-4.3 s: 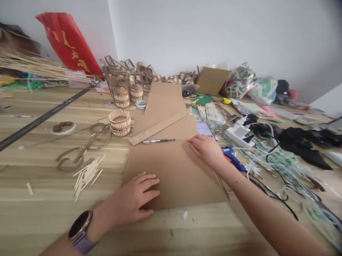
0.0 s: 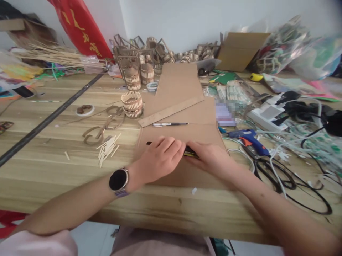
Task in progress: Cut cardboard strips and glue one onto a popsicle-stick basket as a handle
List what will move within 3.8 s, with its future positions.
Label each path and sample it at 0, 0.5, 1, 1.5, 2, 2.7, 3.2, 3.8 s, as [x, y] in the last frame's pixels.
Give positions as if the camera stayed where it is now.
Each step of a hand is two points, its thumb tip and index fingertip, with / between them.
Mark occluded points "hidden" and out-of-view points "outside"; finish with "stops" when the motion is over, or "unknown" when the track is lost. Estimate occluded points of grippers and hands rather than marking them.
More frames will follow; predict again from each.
black and yellow utility knife: [187, 151] [206, 130] [202, 132] [205, 134] [208, 145] [206, 150] [205, 151] [202, 152]
left hand: [177, 155]/[183, 147] [172, 187]/[174, 165] [170, 179]/[174, 162] [178, 186]/[182, 169] [179, 181]/[182, 167] stops
right hand: [187, 157]/[187, 151] [203, 141]/[209, 141] [199, 142]/[203, 142] [207, 135]/[205, 141] [205, 136]/[203, 150] [200, 141]/[203, 153] [199, 143]/[202, 152] [196, 144]/[198, 152]

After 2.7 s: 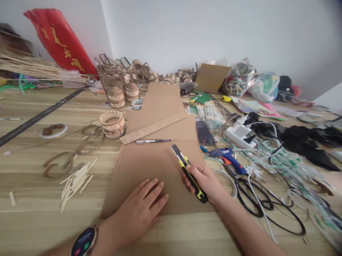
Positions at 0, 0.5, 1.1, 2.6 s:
right hand: [183, 165]/[187, 178] [183, 167]/[186, 177] [180, 168]/[183, 176] [186, 174]/[183, 175]

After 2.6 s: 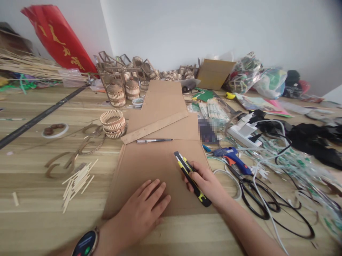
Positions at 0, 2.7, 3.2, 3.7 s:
black and yellow utility knife: [192, 179] hidden hidden [207, 174]
left hand: [165, 216]/[168, 197] [167, 210]/[170, 200] stops

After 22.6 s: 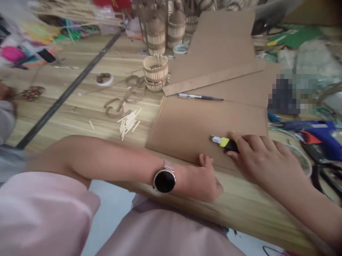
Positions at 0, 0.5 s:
black and yellow utility knife: [235, 146] [247, 153]
left hand: [208, 178]/[206, 174] [215, 197]/[218, 177]
right hand: [232, 150]/[233, 133] [175, 207]/[166, 202]

